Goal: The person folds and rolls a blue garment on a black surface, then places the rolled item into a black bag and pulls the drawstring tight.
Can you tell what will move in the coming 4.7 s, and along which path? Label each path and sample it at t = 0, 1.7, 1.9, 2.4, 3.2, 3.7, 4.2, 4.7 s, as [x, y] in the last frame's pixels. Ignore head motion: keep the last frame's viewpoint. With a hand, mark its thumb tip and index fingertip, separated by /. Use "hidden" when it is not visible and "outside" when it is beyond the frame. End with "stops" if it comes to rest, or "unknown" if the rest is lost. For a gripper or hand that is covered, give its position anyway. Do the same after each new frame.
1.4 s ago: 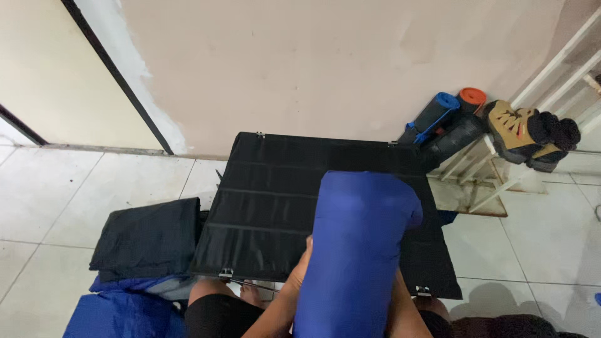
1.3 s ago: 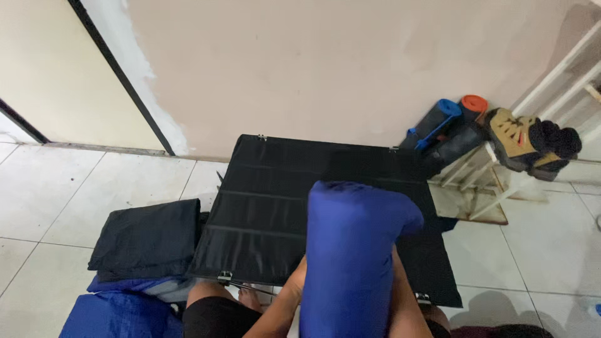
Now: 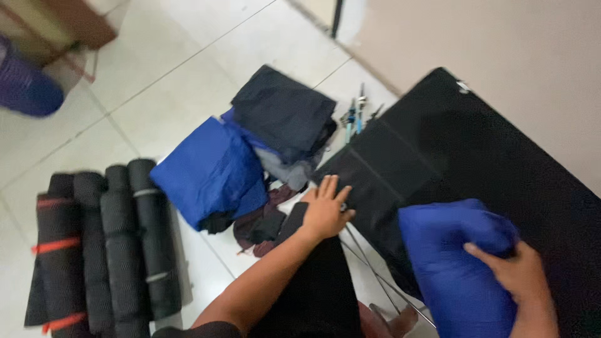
rolled blue padded garment: [465, 268] [438, 185] [417, 175] [453, 228] outside outside outside outside
black drawstring bag: [263, 226] [263, 220] [254, 213] [296, 147] [446, 236] [450, 234] [468, 192] [429, 188]
left hand: [354, 213]/[349, 186] [262, 225]/[262, 226] [256, 218]/[257, 219] [273, 147]/[272, 147] [409, 173]/[393, 171] [389, 169]/[401, 184] [456, 82]/[452, 90] [445, 221]/[434, 223]
right hand: [467, 248]/[486, 237] [443, 180]/[471, 173] [422, 163]/[441, 157] [455, 198]/[479, 192] [566, 293]/[595, 299] [553, 289]/[582, 289] [510, 304]/[537, 296] [504, 314]/[519, 300]

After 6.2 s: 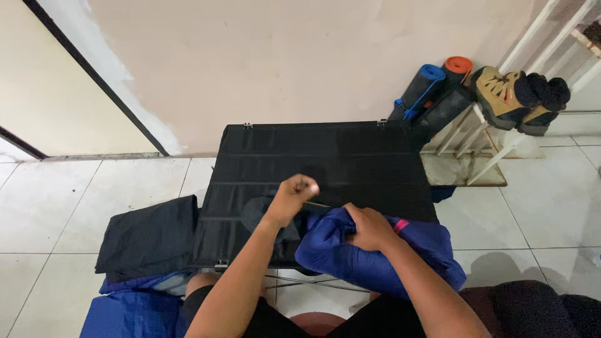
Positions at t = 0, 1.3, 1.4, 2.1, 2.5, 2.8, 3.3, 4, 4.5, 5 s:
rolled blue padded garment: [377, 255] [377, 259] [376, 260] [377, 258] [379, 262] [380, 260] [378, 254] [381, 253] [390, 250] [395, 249]
black drawstring bag: [277, 218] [282, 210] [290, 203] [273, 195] [272, 204] [285, 205] [288, 208] stops
left hand: [319, 189]/[316, 183] [310, 184]/[313, 182] [286, 169]/[289, 168] [278, 160]/[272, 156] [324, 196]/[324, 193] [334, 221]/[338, 215] [293, 242]/[291, 235] [310, 253]/[308, 245] [323, 246]/[322, 247] [343, 228]/[339, 232]
right hand: [346, 238]/[342, 216] [345, 238]/[336, 211] [345, 239]/[336, 212] [349, 239]/[348, 228] [350, 241]/[343, 225] [350, 236]/[343, 216] [348, 228]/[348, 215] [363, 224]/[357, 214] [357, 216]/[360, 207] [358, 217]/[366, 216]

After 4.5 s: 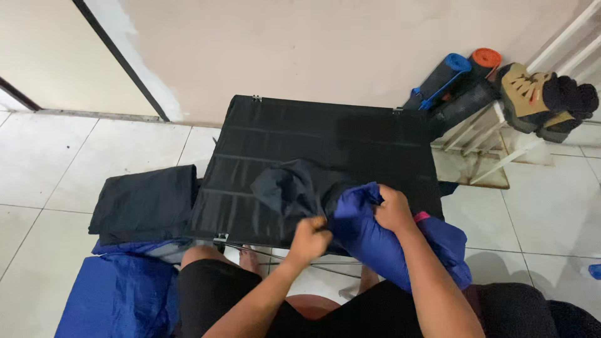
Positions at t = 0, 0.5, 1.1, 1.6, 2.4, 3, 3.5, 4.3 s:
rolled blue padded garment: [394, 240] [399, 240] [404, 243] [405, 247] [406, 249] [405, 247] [391, 247] [391, 258]
black drawstring bag: [296, 191] [299, 191] [301, 201] [308, 201] [307, 205] [326, 199] [360, 161] [366, 182]
left hand: [327, 230]/[326, 231] [350, 215]/[346, 218] [361, 211]/[351, 199] [360, 221]/[360, 215] [360, 218]/[363, 207] [335, 244]/[326, 234] [333, 205]/[338, 192] [331, 242]/[337, 241]
right hand: [364, 203]/[368, 194] [365, 205]/[373, 204] [364, 209]/[367, 201] [375, 205]/[372, 176] [375, 240]/[384, 193] [379, 224]/[391, 191] [391, 213]/[392, 212] [397, 226]/[391, 219]

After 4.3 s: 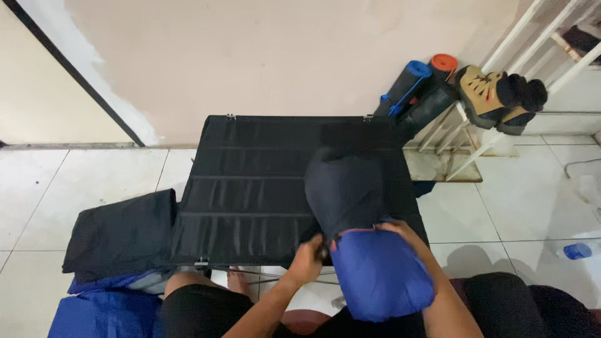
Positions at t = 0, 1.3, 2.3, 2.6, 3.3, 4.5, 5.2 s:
rolled blue padded garment: [377, 263] [362, 272] [343, 254] [341, 257] [343, 251] [314, 272] [321, 258]
black drawstring bag: [346, 191] [333, 199] [321, 172] [320, 177] [321, 183] [304, 194] [282, 196]
left hand: [316, 254]/[322, 252] [325, 255]/[324, 264] [337, 209]/[338, 207] [335, 214]/[337, 211] [332, 234]/[320, 239] [348, 248]/[341, 243] [315, 257]/[299, 249]
right hand: [380, 230]/[374, 224] [364, 237]/[369, 220] [344, 222]/[352, 202] [334, 238]/[347, 219] [354, 237]/[372, 207] [346, 260]/[356, 213] [329, 246]/[334, 222]

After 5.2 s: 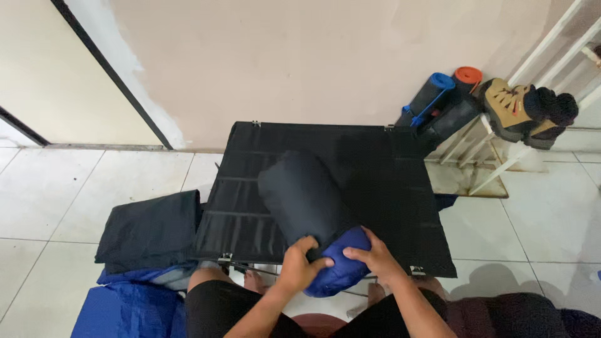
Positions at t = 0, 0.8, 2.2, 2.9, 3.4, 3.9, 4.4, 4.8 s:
rolled blue padded garment: [338, 261] [321, 246] [321, 265] [311, 237] [323, 228] [305, 254] [331, 246] [336, 244]
black drawstring bag: [302, 199] [293, 186] [293, 207] [271, 193] [272, 202] [271, 201] [307, 185] [308, 196]
left hand: [332, 260]/[317, 251] [312, 236]/[310, 240] [292, 267]/[270, 269] [299, 244]/[288, 234] [308, 250]/[306, 251] [269, 219]/[240, 209] [314, 227]/[310, 219] [336, 248]/[338, 249]
right hand: [346, 249]/[352, 227] [309, 251]/[333, 215] [333, 258]/[342, 235] [311, 252]/[317, 227] [307, 259]/[307, 250] [317, 234]/[321, 218] [330, 245]/[350, 225] [346, 251]/[343, 238]

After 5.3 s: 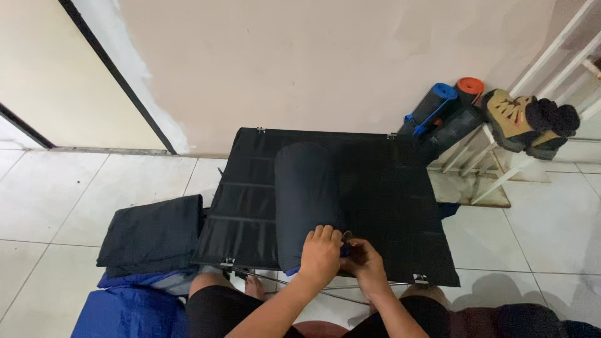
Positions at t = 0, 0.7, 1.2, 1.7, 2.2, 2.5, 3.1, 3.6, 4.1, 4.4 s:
rolled blue padded garment: [344, 250] [315, 260] [321, 247] hidden hidden hidden hidden hidden hidden hidden
black drawstring bag: [308, 202] [308, 199] [308, 193] [304, 195] [323, 194] [328, 197] [339, 195] [331, 198] [335, 195] [343, 198]
left hand: [336, 245]/[337, 243] [307, 260]/[295, 246] [304, 240]/[301, 243] [324, 259]/[309, 259] [327, 249]/[314, 258] [343, 258]/[332, 263] [331, 256]/[331, 246] [347, 258]/[351, 259] [328, 251]/[323, 259] [347, 256]/[341, 266]
right hand: [340, 260]/[346, 244] [327, 253]/[325, 240] [326, 246]/[337, 220] [338, 222]/[346, 204] [333, 247]/[362, 215] [345, 240]/[365, 223] [350, 257]/[352, 258] [348, 252]/[350, 247] [345, 251]/[349, 258] [347, 246]/[345, 251]

